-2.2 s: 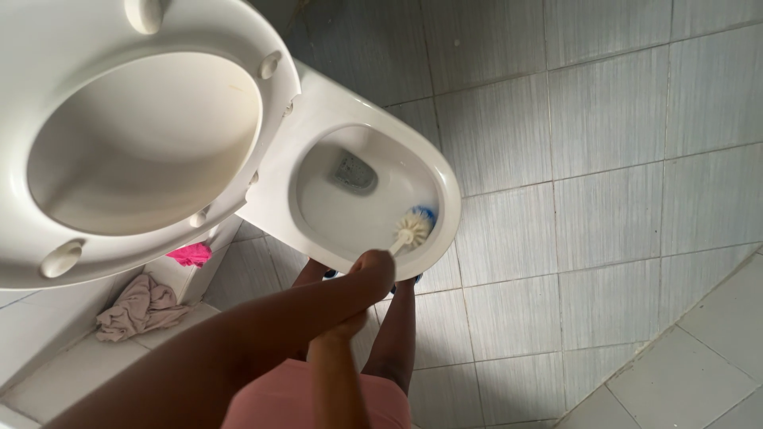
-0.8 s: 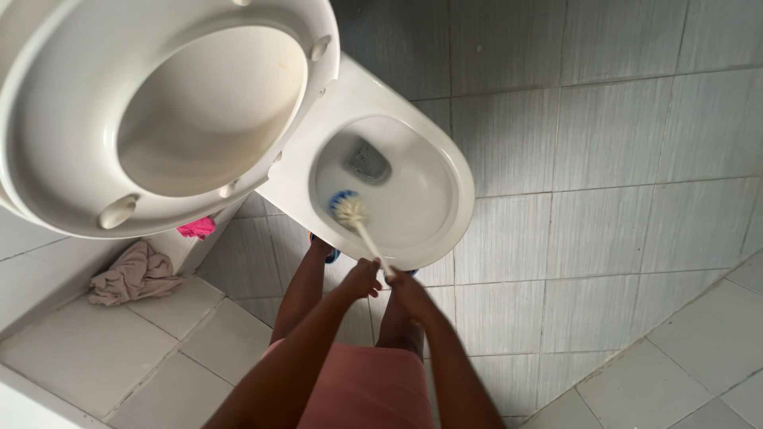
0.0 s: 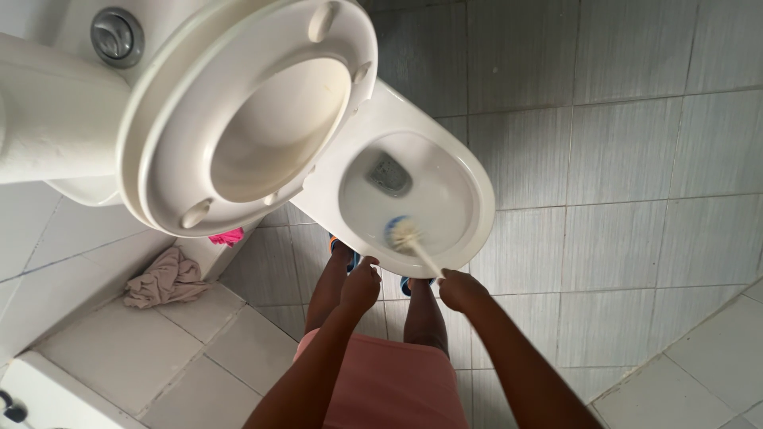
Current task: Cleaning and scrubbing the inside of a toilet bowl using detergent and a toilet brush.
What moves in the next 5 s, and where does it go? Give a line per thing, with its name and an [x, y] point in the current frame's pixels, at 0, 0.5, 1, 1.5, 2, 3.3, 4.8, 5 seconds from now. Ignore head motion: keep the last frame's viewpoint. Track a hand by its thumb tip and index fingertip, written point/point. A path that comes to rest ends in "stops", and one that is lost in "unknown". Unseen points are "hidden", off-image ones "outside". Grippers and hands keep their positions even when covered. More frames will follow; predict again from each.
white toilet brush with blue-tipped bristles: [412, 244] [432, 226] [438, 198] [424, 211] [378, 227] [372, 217] [396, 226] [457, 211]
left hand: [374, 271]/[374, 262] [373, 275]/[376, 265] [371, 270]/[373, 260] [373, 271]/[374, 262] [367, 269]/[370, 262] [329, 245]/[331, 233] [324, 249]/[326, 232] [325, 253]/[328, 237]
right hand: [452, 272]/[455, 260] [445, 268]/[451, 252] [452, 251]/[456, 241] [445, 251]/[450, 239] [399, 266]/[400, 257] [394, 254]/[395, 234] [422, 246]/[421, 241] [435, 261]/[438, 259]

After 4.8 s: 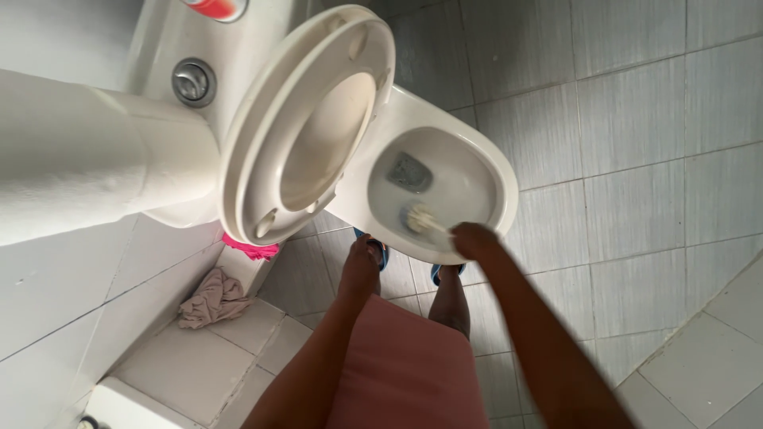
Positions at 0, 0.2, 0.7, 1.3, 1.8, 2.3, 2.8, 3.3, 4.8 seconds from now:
white toilet brush with blue-tipped bristles: [428, 223] [485, 201] [424, 194] [409, 194] [407, 186] [421, 204] [435, 242] [438, 248] [444, 280]
left hand: [368, 250]/[367, 235] [370, 254]/[369, 239] [367, 261]/[364, 247] [368, 257]/[368, 249] [364, 247]/[360, 240] [379, 261]/[380, 244] [367, 282]/[372, 261] [400, 285]/[404, 259] [296, 156]/[224, 166]
right hand: [455, 238]/[453, 234] [470, 250]/[472, 249] [432, 229]/[436, 209] [417, 221]/[419, 215] [420, 227]/[429, 211] [428, 247]/[437, 230] [446, 276]/[451, 265] [450, 279]/[452, 269] [465, 313]/[472, 292]

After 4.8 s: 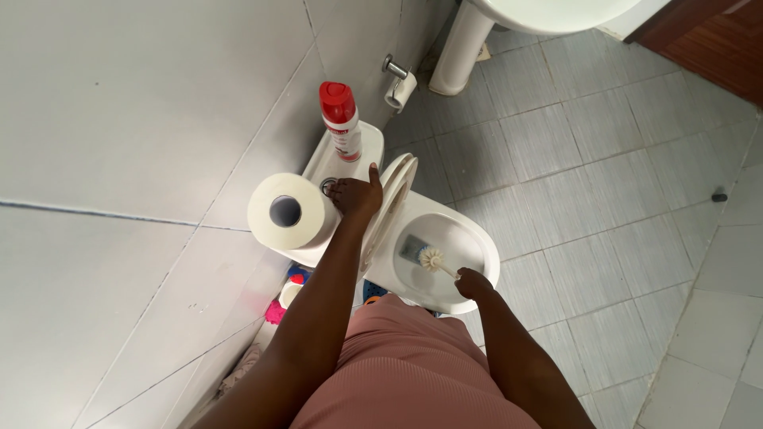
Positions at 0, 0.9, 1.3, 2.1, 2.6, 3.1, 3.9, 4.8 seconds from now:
white toilet brush with blue-tipped bristles: [440, 265] [413, 239] [414, 236] [415, 243] [418, 239] [414, 246] stops
left hand: [374, 165]/[335, 179] [416, 237]/[403, 216] [384, 262]/[378, 243] [386, 258]/[382, 244] [388, 260]/[386, 245] [391, 270]/[388, 256] [402, 274]/[399, 251] [409, 279]/[404, 265]
right hand: [456, 281]/[459, 272] [421, 259]/[422, 252] [421, 254]/[419, 254] [432, 262]/[429, 262] [425, 254]/[425, 257] [426, 274]/[420, 277] [442, 282]/[438, 288] [445, 281]/[438, 286]

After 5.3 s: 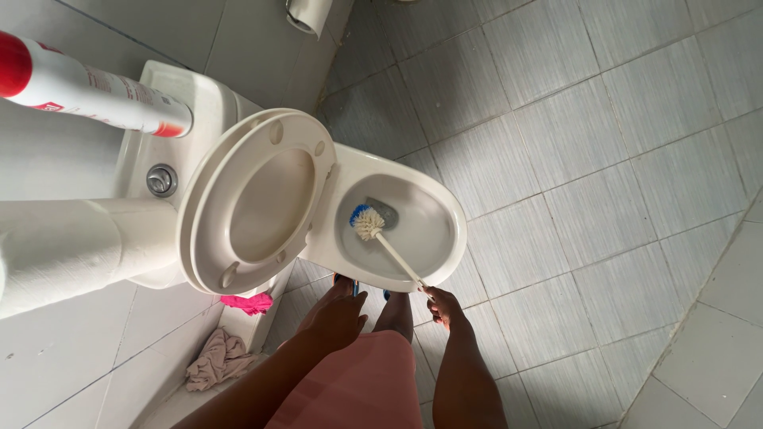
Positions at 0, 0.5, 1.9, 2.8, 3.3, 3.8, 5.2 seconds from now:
white toilet brush with blue-tipped bristles: [381, 238] [388, 240] [392, 233] [394, 232] [381, 242] [392, 235] [404, 241]
left hand: [365, 319]/[362, 297] [366, 320]/[363, 297] [359, 323]/[354, 306] [334, 313]/[332, 294] [336, 310]/[334, 291] [331, 310]/[328, 294] [333, 367]/[325, 346]
right hand: [427, 287]/[419, 294] [423, 285]/[415, 295] [407, 282]/[413, 305] [402, 285]/[401, 309] [388, 283]/[390, 302] [398, 277]/[397, 301] [416, 304]/[426, 303]

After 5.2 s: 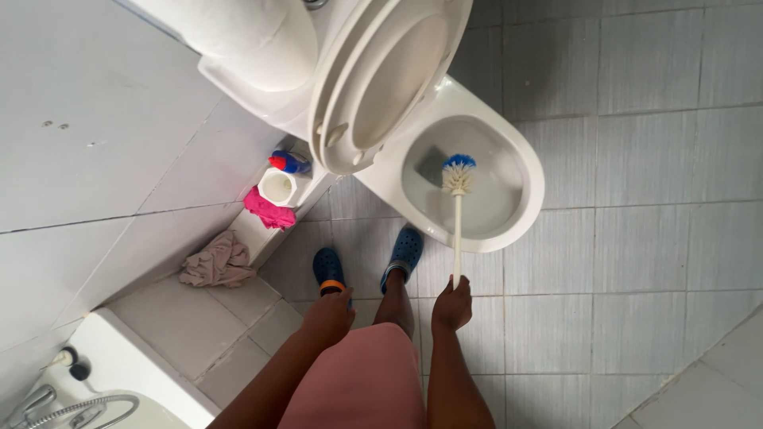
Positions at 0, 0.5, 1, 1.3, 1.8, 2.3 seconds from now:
white toilet brush with blue-tipped bristles: [458, 209] [459, 204] [432, 239] [323, 234] [286, 201] [269, 187]
left hand: [353, 312]/[347, 289] [320, 324]/[316, 304] [309, 316]/[305, 305] [308, 319]/[303, 304] [301, 321]/[294, 306] [304, 318]/[295, 304]
right hand: [452, 276]/[460, 279] [446, 259]/[435, 262] [438, 316]/[426, 326] [357, 291]/[368, 297] [308, 239]/[316, 238] [273, 202]/[275, 192]

